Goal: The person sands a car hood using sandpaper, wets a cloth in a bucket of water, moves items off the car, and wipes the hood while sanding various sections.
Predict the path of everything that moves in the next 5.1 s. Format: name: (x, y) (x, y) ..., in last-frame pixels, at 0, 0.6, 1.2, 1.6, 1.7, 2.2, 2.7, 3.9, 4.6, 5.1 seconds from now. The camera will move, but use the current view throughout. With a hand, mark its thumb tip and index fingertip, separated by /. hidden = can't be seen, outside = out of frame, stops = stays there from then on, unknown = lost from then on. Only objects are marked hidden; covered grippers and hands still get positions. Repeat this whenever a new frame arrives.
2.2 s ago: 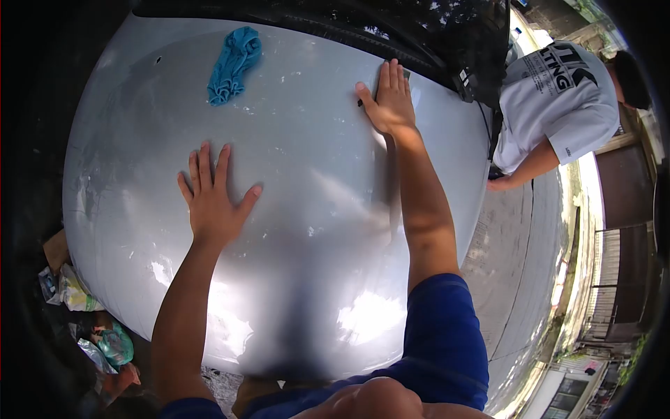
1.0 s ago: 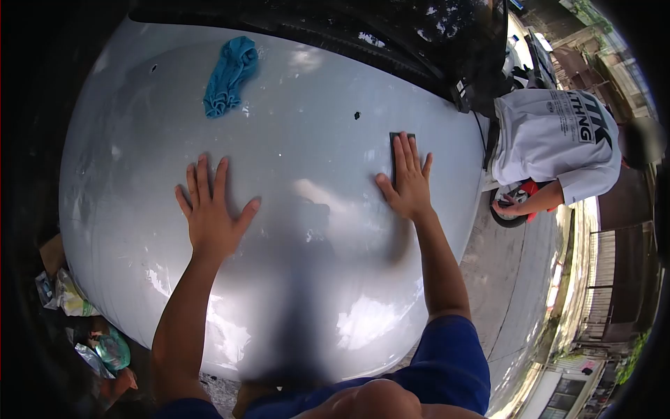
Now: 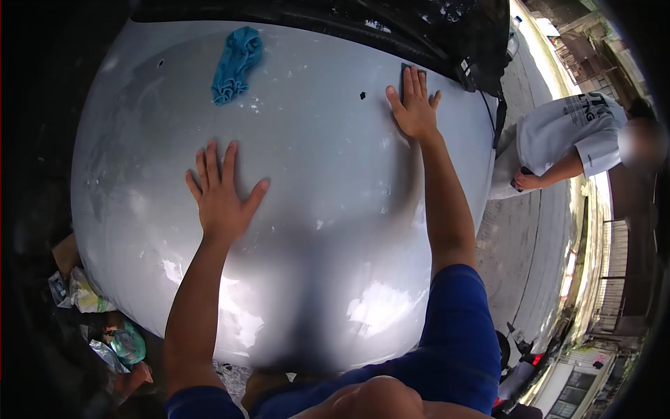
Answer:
dark gray sandpaper piece: (415, 82) (377, 134) (375, 60) (409, 69) (411, 111) (434, 115) (451, 84) (429, 175) (436, 131) hidden
blue cloth: (237, 64) (237, 64) (237, 64) (237, 64) (237, 64) (237, 64) (237, 64) (251, 37) (290, 60) (241, 85)
right hand: (384, 104)/(410, 80) (347, 147)/(374, 113) (346, 88)/(373, 62) (376, 91)/(402, 69) (384, 123)/(409, 97) (411, 121)/(434, 102) (423, 94)/(447, 82) (396, 193)/(428, 165) (411, 144)/(434, 119) unknown

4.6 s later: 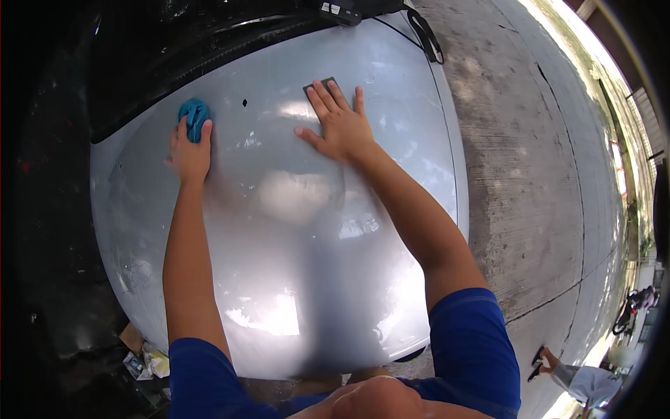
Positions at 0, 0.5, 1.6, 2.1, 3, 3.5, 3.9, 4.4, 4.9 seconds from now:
dark gray sandpaper piece: (323, 95) hidden (403, 279) (420, 354) (506, 393) (546, 346) (581, 281) (563, 145) (523, 108)
blue cloth: (195, 117) (170, 161) (168, 160) (166, 174) stops
left hand: (213, 121)/(188, 115) (185, 159)/(160, 158) (182, 161)/(157, 159) (332, 344)/(320, 328) (472, 345)/(469, 326) (551, 341)/(551, 337) (598, 280)/(598, 271) unknown

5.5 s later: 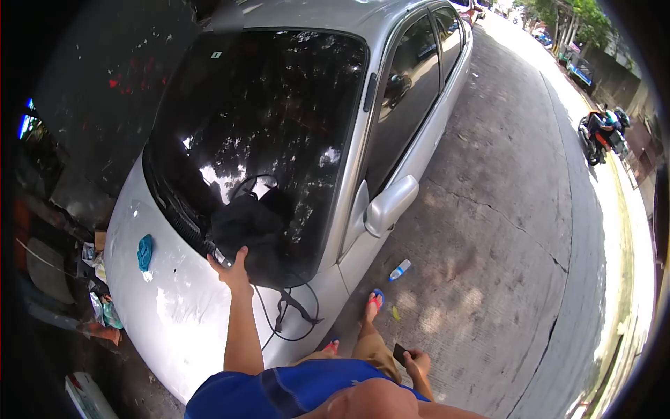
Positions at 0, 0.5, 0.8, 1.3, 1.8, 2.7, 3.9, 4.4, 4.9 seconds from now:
dark gray sandpaper piece: (402, 355) (442, 273) (456, 267) (453, 267) (451, 268) (438, 284) hidden hidden hidden
black bag with straps and cable: (249, 233) (274, 90) outside outside outside outside stops
plastic water bottle with blue cap: (399, 270) (399, 270) (399, 270) (399, 270) (399, 270) (399, 270) (399, 270) (399, 270) (412, 265)
left hand: (245, 249)/(211, 253) (250, 87)/(248, 93) outside outside outside (131, 127)/(79, 160) (360, 212)/(342, 179) (345, 210)/(337, 181) (347, 212)/(330, 182)
right hand: (405, 353)/(409, 351) (446, 269)/(448, 270) (460, 263)/(462, 266) (459, 265)/(462, 267) (456, 265)/(458, 268) (438, 276)/(439, 276) (436, 307)/(438, 305) (398, 290)/(399, 279) (404, 270)/(408, 265)

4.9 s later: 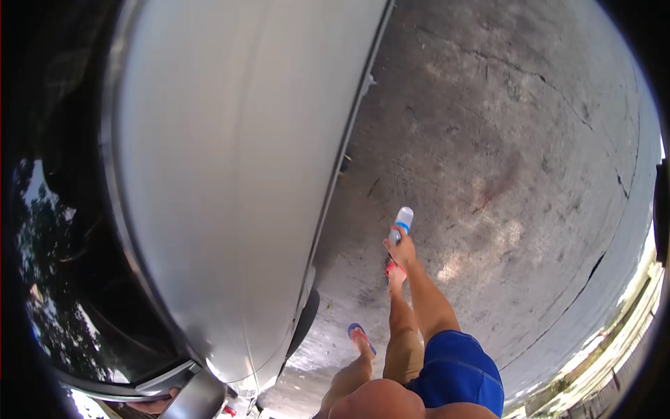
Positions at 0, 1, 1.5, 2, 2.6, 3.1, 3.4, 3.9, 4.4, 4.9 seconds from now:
dark gray sandpaper piece: hidden hidden hidden outside (182, 405) (186, 376) stops
blue cloth: (130, 327) (130, 327) (130, 327) (130, 327) (130, 327) (130, 327) (129, 327) (172, 360) (195, 375) (198, 376)
left hand: (170, 381)/(127, 401) (180, 377)/(158, 387) (331, 411)/(326, 408) outside outside (168, 373)/(160, 373) (124, 327)/(123, 327) (177, 368)/(170, 367) (194, 380)/(191, 380) (196, 380)/(193, 380)

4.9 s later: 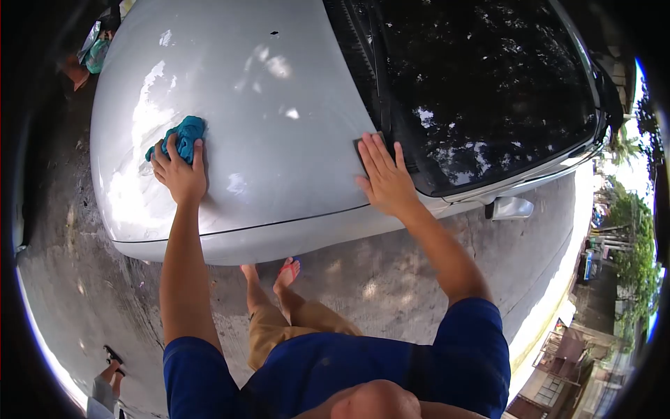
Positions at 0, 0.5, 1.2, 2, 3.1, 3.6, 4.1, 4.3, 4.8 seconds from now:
dark gray sandpaper piece: (370, 151) (373, 157) (340, 99) (292, 95) (288, 58) (277, 172) (339, 103) (296, 191) (360, 198)
blue cloth: (181, 140) (181, 141) (181, 141) (182, 141) (181, 142) (182, 142) (181, 141) (194, 143) (354, 159)
left hand: (199, 140)/(173, 133) (199, 140)/(173, 133) (198, 140)/(174, 132) (198, 140)/(173, 133) (198, 143)/(173, 135) (198, 141)/(173, 133) (199, 141)/(176, 128) (220, 149)/(197, 133) (350, 169)/(362, 153)
right hand: (356, 177)/(361, 144) (357, 178)/(361, 144) (329, 135)/(334, 102) (280, 130)/(283, 98) (266, 95)/(274, 65) (276, 172)/(276, 138) (292, 156)/(302, 125) (293, 203)/(306, 171) (331, 203)/(358, 191)

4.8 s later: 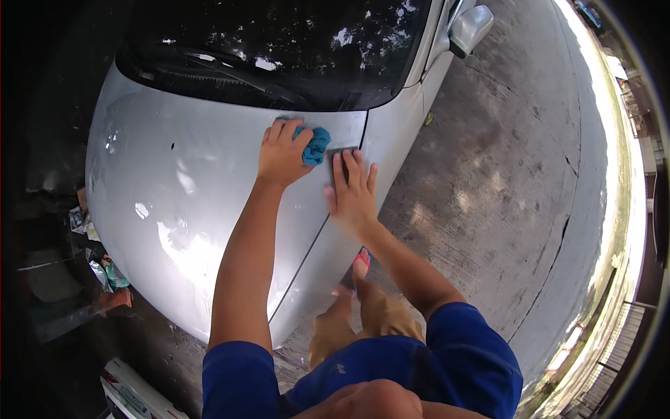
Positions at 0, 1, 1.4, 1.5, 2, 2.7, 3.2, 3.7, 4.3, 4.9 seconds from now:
dark gray sandpaper piece: (343, 164) (339, 180) (358, 129) (344, 172) (346, 130) (315, 207) (339, 159) (355, 124) (276, 151) (309, 211)
blue cloth: (310, 144) (224, 163) stops
left hand: (313, 154)/(304, 137) (244, 172)/(224, 150) stops
right hand: (328, 191)/(336, 162) (326, 184)/(346, 156) (332, 166)/(354, 140) (327, 182)/(348, 155) (321, 169)/(341, 140) (322, 164)/(344, 136) (314, 196)/(332, 167) (312, 166)/(331, 138) (324, 136)/(351, 114) (307, 212)/(322, 183)

